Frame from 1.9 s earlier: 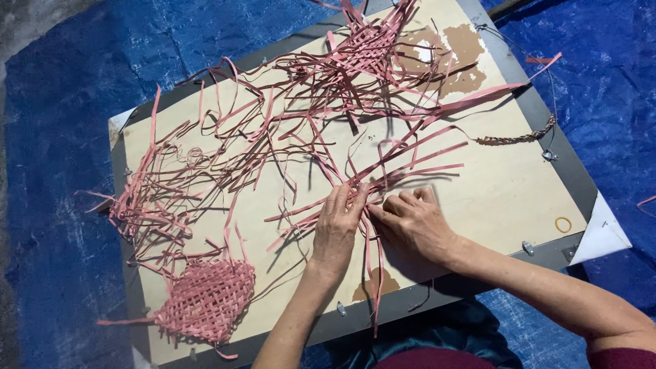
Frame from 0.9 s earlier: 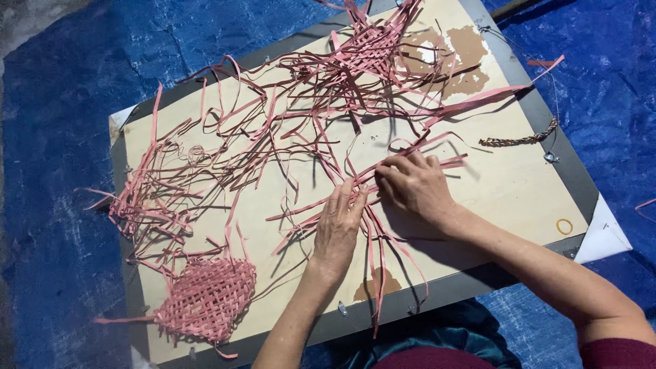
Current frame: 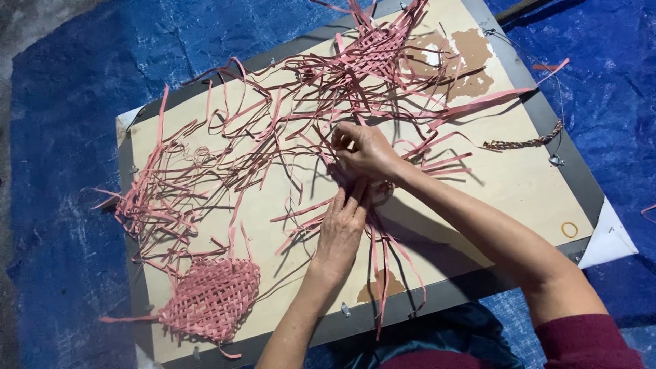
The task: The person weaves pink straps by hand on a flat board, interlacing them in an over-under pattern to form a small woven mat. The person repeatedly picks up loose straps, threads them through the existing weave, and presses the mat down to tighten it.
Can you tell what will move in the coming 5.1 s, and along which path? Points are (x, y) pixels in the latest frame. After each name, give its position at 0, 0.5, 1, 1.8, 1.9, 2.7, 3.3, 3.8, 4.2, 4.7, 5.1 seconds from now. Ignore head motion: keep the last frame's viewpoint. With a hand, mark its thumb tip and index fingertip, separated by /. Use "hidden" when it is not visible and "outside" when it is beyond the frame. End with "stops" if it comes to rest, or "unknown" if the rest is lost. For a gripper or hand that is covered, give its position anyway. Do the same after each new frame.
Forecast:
left hand: (357, 213)/(363, 202) (361, 215)/(371, 194) (359, 216)/(372, 192) (358, 217)/(371, 193) (356, 216)/(371, 193) (357, 214)/(371, 190) (357, 211)/(367, 186) (358, 211)/(367, 189) (358, 211)/(368, 189) (358, 213)/(366, 195) (354, 219)/(369, 179)
right hand: (334, 155)/(332, 142) (405, 148)/(405, 159) (419, 142)/(420, 131) (373, 179)/(371, 164) (370, 176)/(369, 166) (376, 178)/(371, 173) (371, 180)/(369, 178) (373, 188)/(367, 186) (381, 186)/(372, 186) (385, 201)/(375, 197) (385, 196)/(383, 194)

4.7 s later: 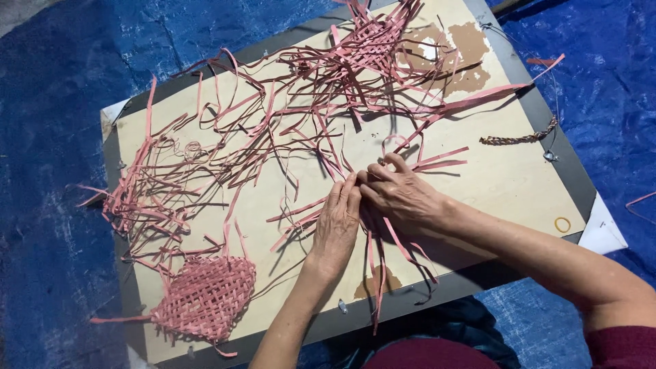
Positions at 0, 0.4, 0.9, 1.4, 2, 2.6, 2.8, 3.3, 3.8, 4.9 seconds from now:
left hand: (350, 207)/(358, 189) (346, 213)/(362, 173) stops
right hand: (378, 194)/(367, 191) (377, 190)/(375, 188) (396, 192)/(388, 179) (406, 174)/(409, 172) (417, 167)/(410, 163) (439, 169)/(432, 163) (438, 175)/(409, 146) (461, 154)/(435, 149) (407, 154)/(400, 152) (417, 226)/(414, 217)

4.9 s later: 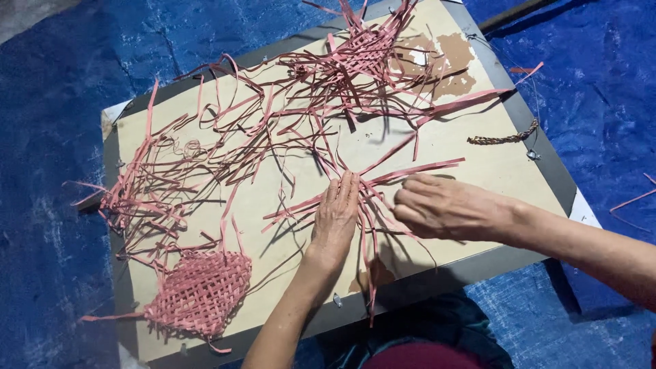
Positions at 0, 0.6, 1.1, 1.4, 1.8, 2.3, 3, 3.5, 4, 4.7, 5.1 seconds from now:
left hand: (347, 202)/(356, 178) (349, 202)/(358, 177) (348, 203)/(357, 177) (346, 205)/(353, 177) (347, 203)/(352, 177) (346, 195)/(353, 178) (364, 182)/(368, 175) (359, 173)/(363, 171) (362, 172)/(361, 168) (369, 180)/(363, 169) (376, 181)/(364, 169)
right hand: (410, 222)/(407, 213) (428, 176)/(420, 159) (421, 172)/(415, 173) (409, 203)/(414, 203) (408, 169)/(410, 171) (426, 172)/(421, 170) (408, 158)/(405, 153) (411, 199)/(410, 188) (408, 198)/(405, 196) (414, 158)/(399, 142) (442, 208)/(438, 202)

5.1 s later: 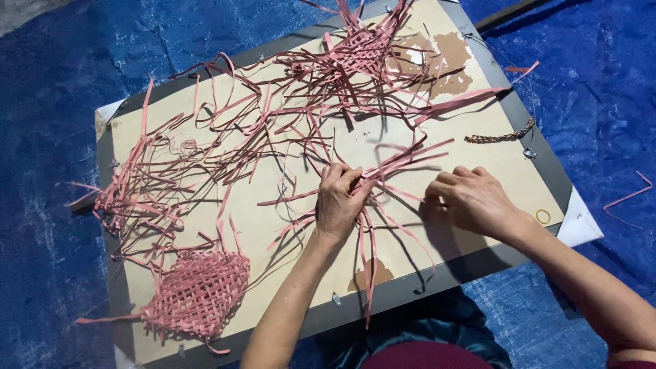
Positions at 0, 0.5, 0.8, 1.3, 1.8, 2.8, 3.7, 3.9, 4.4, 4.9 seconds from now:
left hand: (375, 183)/(362, 170) (382, 194)/(362, 174) (377, 190)/(360, 174) (380, 198)/(363, 169) (370, 196)/(363, 170) (364, 194)/(357, 151) (344, 205)/(329, 185) (335, 204)/(331, 183) (337, 205)/(334, 199) (350, 198)/(346, 196)
right hand: (441, 209)/(436, 203) (408, 153)/(396, 140) (382, 209)/(382, 209) (410, 226)/(405, 201) (406, 199)/(396, 190) (376, 192)/(363, 177) stops

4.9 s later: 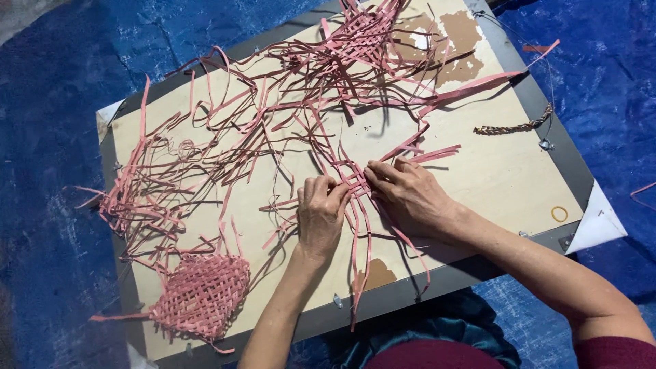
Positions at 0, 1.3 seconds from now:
left hand: (349, 194)/(346, 192) (362, 252)/(357, 264)

